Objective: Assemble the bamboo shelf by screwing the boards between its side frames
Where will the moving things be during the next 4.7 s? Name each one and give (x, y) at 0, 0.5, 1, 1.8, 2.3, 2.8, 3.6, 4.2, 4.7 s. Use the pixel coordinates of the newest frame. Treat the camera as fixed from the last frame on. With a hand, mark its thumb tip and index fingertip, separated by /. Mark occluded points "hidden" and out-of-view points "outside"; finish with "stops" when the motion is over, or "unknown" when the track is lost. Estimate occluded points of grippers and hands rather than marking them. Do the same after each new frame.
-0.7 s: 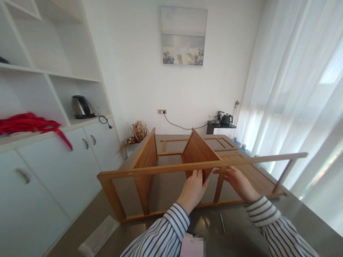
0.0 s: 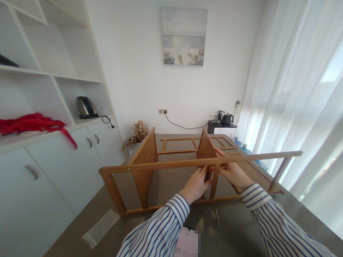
small metal screw: hidden hidden hidden hidden hidden hidden (211, 143) (215, 145) (218, 146)
left hand: (211, 181)/(209, 167) (170, 217)/(172, 213) (166, 238)/(169, 235) (164, 227)/(168, 226) (198, 179)/(201, 179) (198, 171)/(202, 171) (212, 145)/(214, 144) (213, 146)/(215, 146) (212, 148)/(216, 146)
right hand: (215, 169)/(214, 149) (218, 169)/(217, 149) (220, 164)/(219, 148) (219, 165)/(220, 147) (218, 165)/(215, 148) (219, 163)/(215, 148) (216, 165)/(213, 147) (229, 148)/(225, 147) (223, 146)/(220, 149)

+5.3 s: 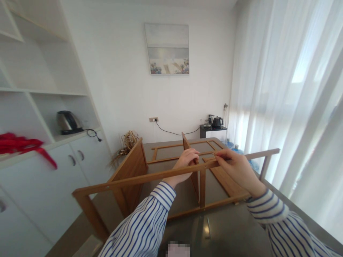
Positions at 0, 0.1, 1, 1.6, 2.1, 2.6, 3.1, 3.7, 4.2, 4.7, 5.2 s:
small metal screw: (213, 154) (214, 154) (210, 164) (211, 169) (207, 169) stops
left hand: (195, 160)/(200, 162) (196, 161)/(201, 164) (203, 158)/(204, 164) (203, 158)/(203, 163) (203, 158)/(204, 163) (202, 158)/(203, 164) (205, 158)/(204, 163) stops
right hand: (218, 158)/(215, 155) (218, 158)/(215, 156) (218, 177)/(212, 166) (213, 179)/(209, 176) (212, 175)/(209, 172) (210, 172)/(204, 167) stops

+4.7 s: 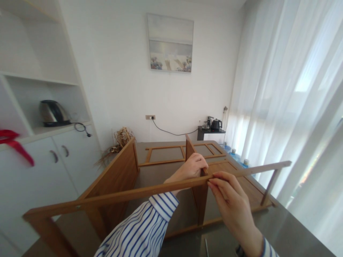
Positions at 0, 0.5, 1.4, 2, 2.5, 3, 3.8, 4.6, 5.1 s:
right hand: (214, 186)/(210, 182) (215, 187)/(210, 184) (212, 183)/(209, 179) (214, 184)/(209, 178) (215, 187)/(210, 178) (217, 186)/(211, 178) (230, 205)/(226, 197) (217, 194)/(213, 188) (217, 189)/(213, 187)

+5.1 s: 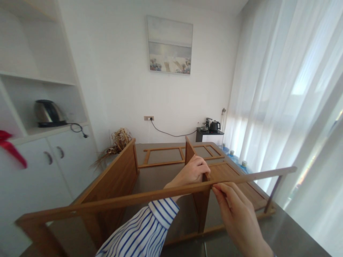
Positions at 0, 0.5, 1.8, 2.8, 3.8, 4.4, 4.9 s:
metal hex key: (205, 250) (205, 250) (205, 250) (205, 250) (209, 254) (220, 229) (222, 203)
left hand: (208, 170)/(207, 177) (208, 170)/(206, 176) (209, 173)/(208, 180) (210, 175)/(209, 183) (211, 176)/(210, 185) stops
right hand: (217, 192)/(213, 190) (216, 193)/(213, 190) (217, 193)/(214, 190) (219, 200)/(214, 194) outside (228, 238)/(223, 237) (227, 218)/(224, 214)

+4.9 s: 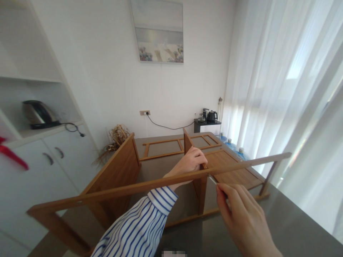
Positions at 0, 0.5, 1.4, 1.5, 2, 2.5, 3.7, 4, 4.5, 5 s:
right hand: (219, 194)/(217, 191) (218, 195)/(215, 191) (215, 187)/(211, 183) (215, 187)/(211, 183) (212, 200)/(206, 184) (213, 202)/(207, 190) (222, 207)/(217, 194) (222, 202)/(216, 193) (216, 200)/(210, 193) (219, 208)/(211, 195)

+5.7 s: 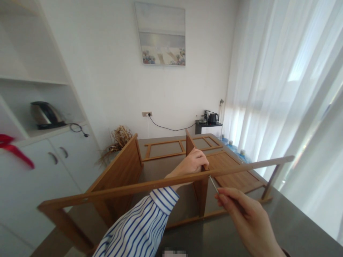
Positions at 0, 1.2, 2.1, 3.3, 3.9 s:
right hand: (222, 200)/(217, 193) (220, 197)/(213, 193) (221, 200)/(215, 193) (225, 206)/(217, 193) (214, 201)/(210, 191)

